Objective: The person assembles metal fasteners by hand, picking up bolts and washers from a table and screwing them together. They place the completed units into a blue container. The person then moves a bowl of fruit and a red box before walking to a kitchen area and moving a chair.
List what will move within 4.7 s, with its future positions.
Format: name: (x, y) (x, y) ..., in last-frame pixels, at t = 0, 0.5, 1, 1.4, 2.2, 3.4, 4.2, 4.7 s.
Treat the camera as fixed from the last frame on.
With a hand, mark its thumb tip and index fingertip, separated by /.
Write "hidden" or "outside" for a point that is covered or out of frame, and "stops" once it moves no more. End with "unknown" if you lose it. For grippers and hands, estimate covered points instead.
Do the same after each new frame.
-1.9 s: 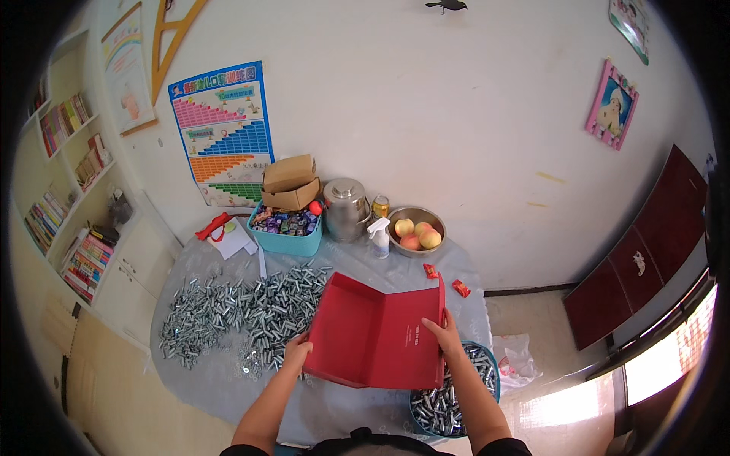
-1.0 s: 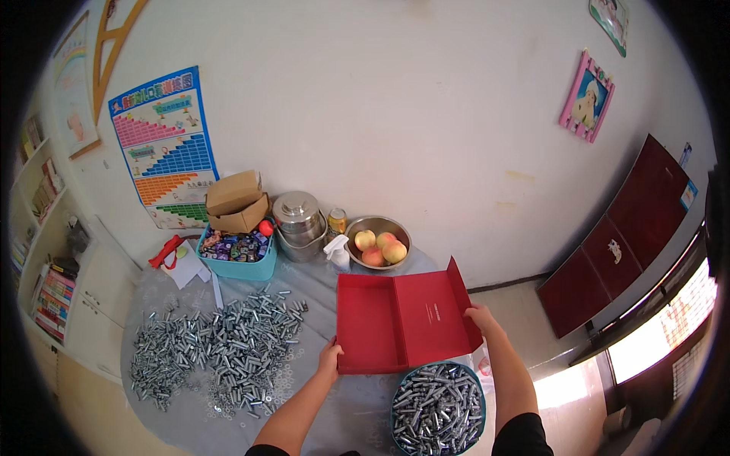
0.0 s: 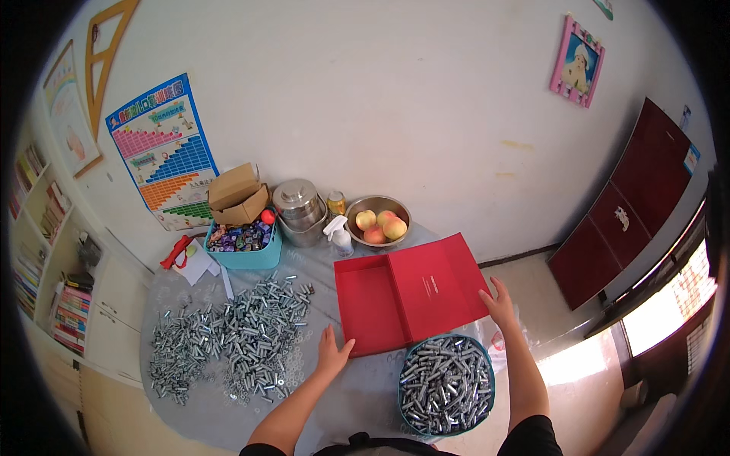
red box with hinged lid: (403, 296) (406, 279) (406, 279) (406, 279) (406, 279) hidden hidden hidden
left hand: (354, 343)/(329, 326) (358, 365)/(340, 339) (428, 387)/(425, 357) (534, 440)/(557, 416) (600, 404)/(613, 380) (665, 341)/(667, 327) (681, 292)/(682, 278) (675, 277)/(675, 264)
right hand: (481, 292)/(493, 278) (476, 366)/(482, 356) (532, 439)/(545, 427) outside (603, 438)/(608, 439) (667, 369)/(668, 372) (681, 301)/(682, 301) (678, 279)/(682, 285)

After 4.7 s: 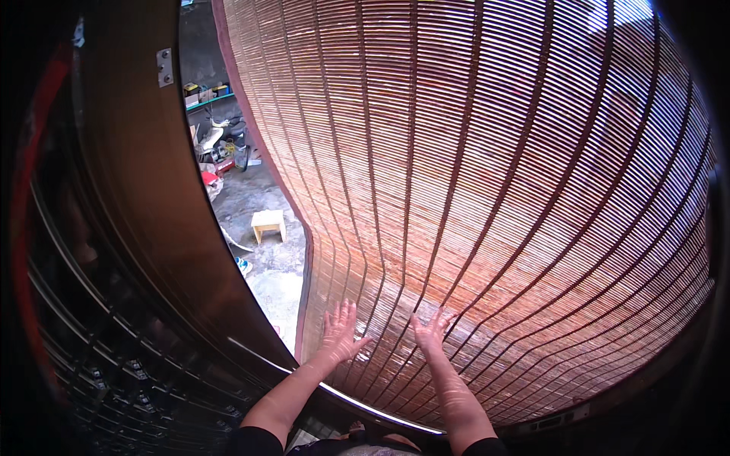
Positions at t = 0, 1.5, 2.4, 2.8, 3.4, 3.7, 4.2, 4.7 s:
bamboo door curtain: (456, 217) (412, 306) hidden hidden hidden hidden hidden hidden
left hand: (373, 339)/(353, 304) (350, 280)/(358, 264) (327, 291)/(341, 278) unknown
right hand: (412, 316)/(449, 305) (404, 323)/(419, 332) (334, 331)/(346, 340) (346, 373)/(354, 386) unknown

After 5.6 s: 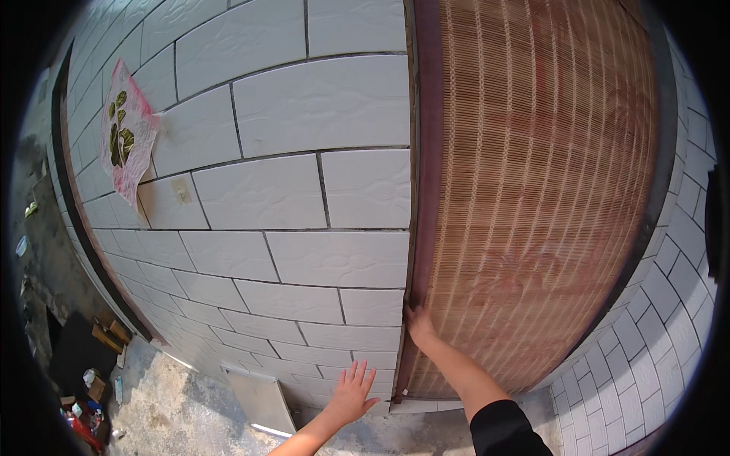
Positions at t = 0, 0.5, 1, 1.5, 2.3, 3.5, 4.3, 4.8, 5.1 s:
bamboo door curtain: (530, 205) (571, 221) (596, 339) (687, 318) (685, 296) hidden hidden hidden hidden
left hand: (378, 400)/(373, 369) (439, 398)/(464, 384) outside/(520, 454) (492, 365)/(511, 338) (494, 269)/(498, 250) unknown
right hand: (411, 325)/(410, 316) (422, 426)/(428, 414) (523, 412)/(557, 418) unknown

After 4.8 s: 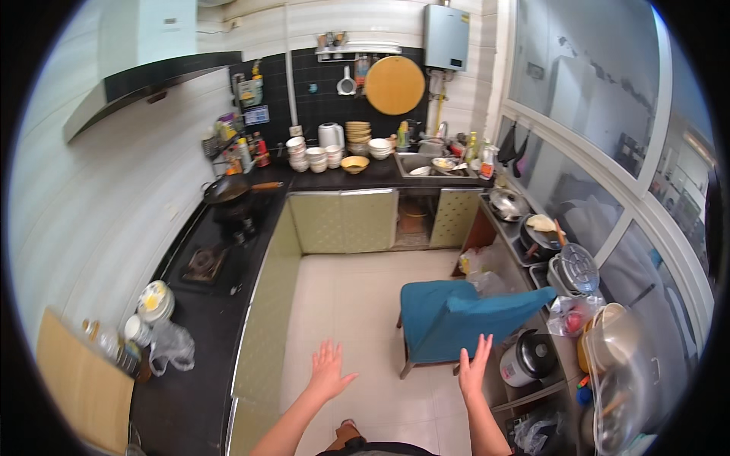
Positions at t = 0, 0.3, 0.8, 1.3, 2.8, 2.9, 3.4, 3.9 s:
blue upholstered chair: (456, 323) (456, 323) (458, 305) (453, 283) (449, 270) (449, 268) (449, 267) (446, 262)
left hand: (359, 376)/(340, 345) (451, 329)/(449, 290) (435, 302)/(442, 291) (434, 284)/(435, 275) (432, 266)/(436, 255) (432, 267)/(436, 255) (426, 266)/(430, 256) (424, 256)/(424, 247)
right hand: (465, 352)/(483, 337) (521, 316)/(532, 320) (510, 299)/(516, 305) (501, 263)/(510, 271) (512, 261)/(526, 268) (515, 256)/(525, 258) (510, 253)/(514, 254) (505, 248)/(509, 248)

